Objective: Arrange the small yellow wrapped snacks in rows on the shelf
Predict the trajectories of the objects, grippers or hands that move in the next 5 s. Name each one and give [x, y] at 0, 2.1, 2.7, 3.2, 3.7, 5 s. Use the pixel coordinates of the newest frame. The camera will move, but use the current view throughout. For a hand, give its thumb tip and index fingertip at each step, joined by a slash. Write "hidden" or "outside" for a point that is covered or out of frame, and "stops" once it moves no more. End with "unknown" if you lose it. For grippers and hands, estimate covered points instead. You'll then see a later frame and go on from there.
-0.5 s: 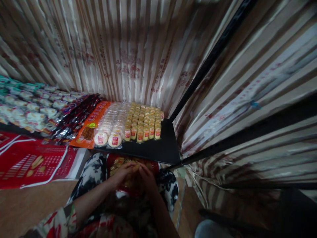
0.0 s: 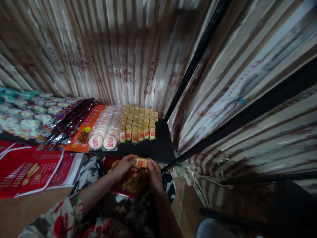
small yellow wrapped snack: [142, 163] [157, 118] stops
right hand: [149, 160]/[146, 159] [159, 119]/[161, 118] [127, 168]/[125, 165] [126, 174]/[122, 170] [129, 172]/[126, 168] [163, 130]/[165, 125]

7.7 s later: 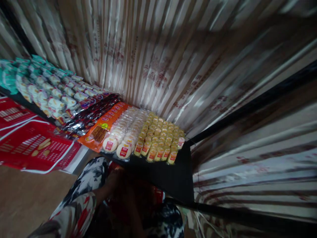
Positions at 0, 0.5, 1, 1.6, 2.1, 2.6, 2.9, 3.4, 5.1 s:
small yellow wrapped snack: hidden hidden [142, 188] [167, 185] [191, 159] [184, 149] [183, 148] [182, 150] [181, 147]
left hand: [120, 177]/[124, 175] [120, 182]/[125, 177] [134, 200]/[136, 197] [162, 190]/[164, 185] [183, 180]/[187, 173] [181, 171]/[183, 161] [179, 171]/[182, 161] [181, 179]/[187, 166] unknown
right hand: [122, 184]/[121, 181] [127, 187]/[127, 180] [142, 194]/[145, 185] [168, 191]/[171, 181] [193, 164]/[195, 158] [187, 152]/[186, 149] stops

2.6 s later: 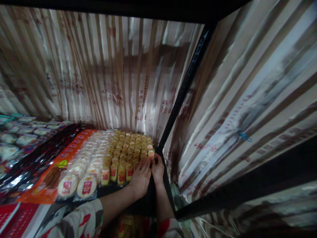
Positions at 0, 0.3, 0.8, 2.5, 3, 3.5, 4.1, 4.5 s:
small yellow wrapped snack: hidden hidden hidden hidden [103, 235] [117, 219] [151, 179] [154, 160]
left hand: [150, 181]/[151, 168] [148, 181]/[151, 168] [150, 190]/[154, 173] unknown

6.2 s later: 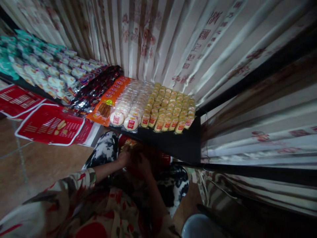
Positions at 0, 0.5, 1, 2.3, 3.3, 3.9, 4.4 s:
small yellow wrapped snack: hidden hidden hidden [179, 147] [193, 127] [189, 126] [189, 126]
right hand: [138, 157]/[136, 154] [135, 157]/[133, 157] [142, 154]/[140, 152] [179, 152]/[180, 147] [194, 130]/[194, 127] [191, 130]/[193, 127] [190, 129]/[190, 127]

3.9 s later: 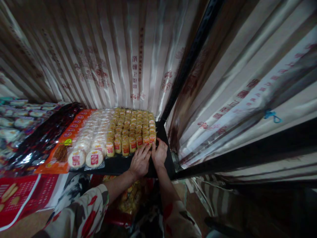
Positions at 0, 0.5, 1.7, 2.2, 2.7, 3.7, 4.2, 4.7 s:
small yellow wrapped snack: hidden hidden hidden hidden hidden [119, 189] [120, 195] [117, 196]
left hand: [147, 161]/[153, 152] [148, 158]/[153, 148] [144, 181]/[147, 177] [106, 194]/[109, 185] unknown
right hand: [154, 142]/[156, 138] [153, 141]/[154, 139] [149, 160]/[152, 152] [112, 196]/[111, 193] [111, 196]/[111, 197] [126, 188]/[126, 177] [129, 189]/[128, 179] [119, 204]/[119, 195]

